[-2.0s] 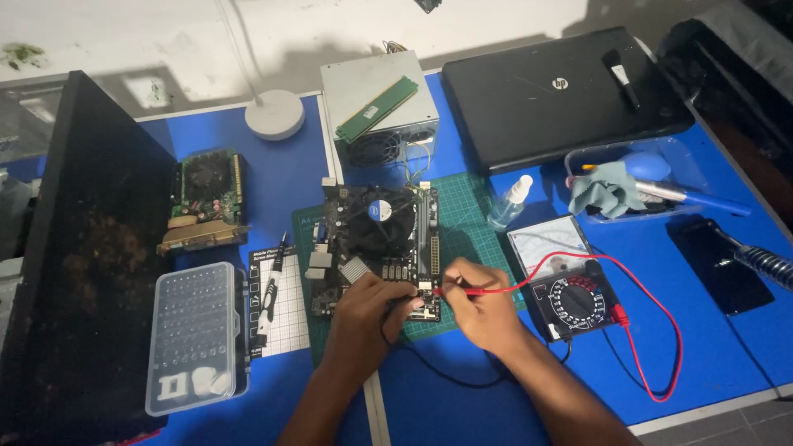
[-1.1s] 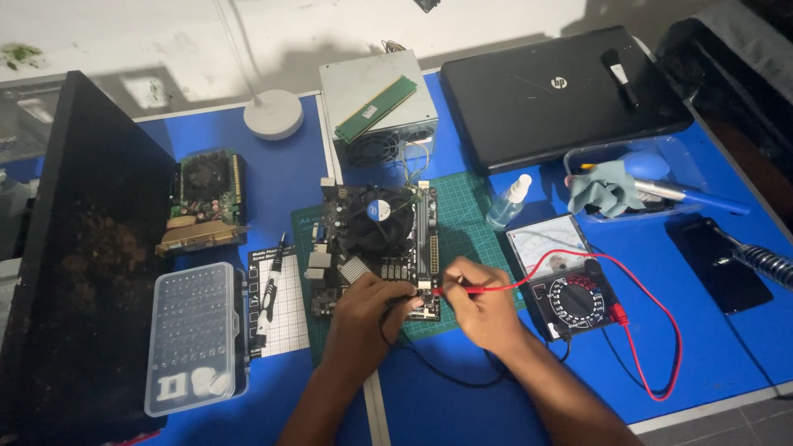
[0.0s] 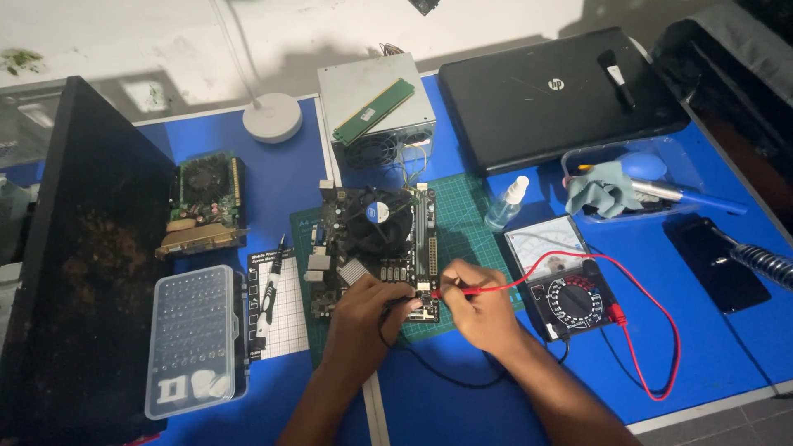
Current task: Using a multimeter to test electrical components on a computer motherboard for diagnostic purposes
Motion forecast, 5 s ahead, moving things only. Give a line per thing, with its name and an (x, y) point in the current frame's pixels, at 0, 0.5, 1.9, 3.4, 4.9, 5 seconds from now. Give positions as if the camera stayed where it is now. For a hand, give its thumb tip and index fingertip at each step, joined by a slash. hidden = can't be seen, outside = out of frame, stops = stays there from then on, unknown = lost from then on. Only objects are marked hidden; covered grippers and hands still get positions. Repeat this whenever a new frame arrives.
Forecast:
red multimeter probe: (458, 292) (459, 292) (458, 291) (459, 290) (473, 276) (471, 275)
right hand: (446, 283)/(452, 300) (447, 281)/(451, 299) (446, 280)/(451, 297) (449, 280)/(452, 297) (471, 255)/(463, 282) (472, 255)/(462, 282)

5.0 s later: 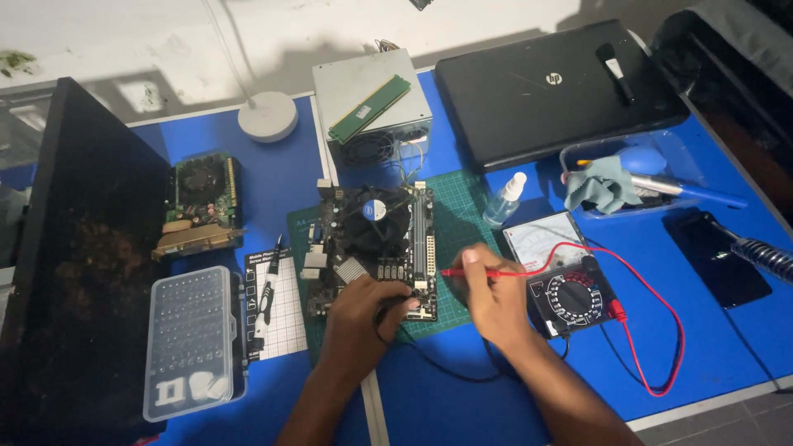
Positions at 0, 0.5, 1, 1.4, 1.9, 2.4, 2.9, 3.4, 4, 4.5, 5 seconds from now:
left hand: (416, 303)/(408, 294) (412, 303)/(403, 295) (421, 309)/(418, 302) (419, 309)/(422, 301) (420, 307)/(423, 300) (421, 307)/(422, 299) (420, 306)/(421, 299) (420, 305)/(422, 299) (421, 312)/(425, 303) (421, 306)/(420, 301) (417, 306)/(412, 300)
right hand: (470, 252)/(461, 280) (467, 252)/(456, 274) (461, 254)/(465, 284) (461, 254)/(461, 286) (463, 254)/(460, 288) (460, 252)/(457, 288) (462, 250)/(457, 284) (461, 250)/(460, 283) (460, 251)/(459, 284) (463, 252)/(462, 283) (453, 263)/(460, 294)

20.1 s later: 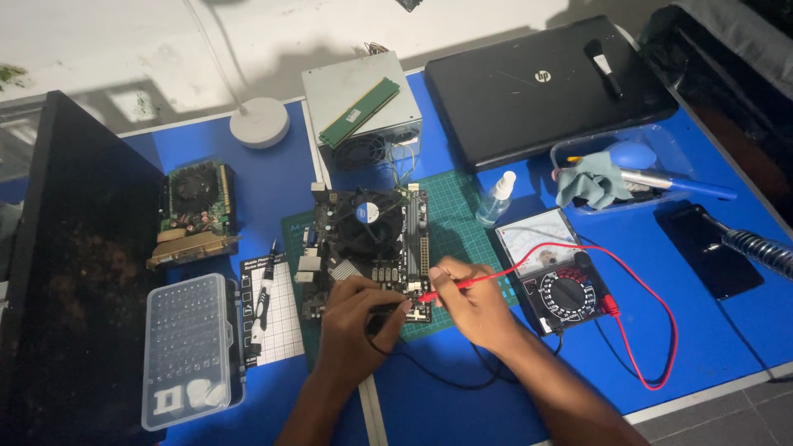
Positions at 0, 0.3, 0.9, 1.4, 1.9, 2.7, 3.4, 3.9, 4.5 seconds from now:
black multimeter probe: (384, 310) (377, 305) (365, 303) (366, 303) (368, 303) (368, 305) (367, 304) (368, 310) (372, 312)
left hand: (408, 306)/(403, 302) (399, 302)/(392, 294) (391, 299)/(384, 293) (391, 298)/(387, 295) (393, 303)/(387, 295) (393, 302)/(389, 299) (393, 301)/(387, 297) (398, 307)/(391, 301) (399, 309)/(394, 302)

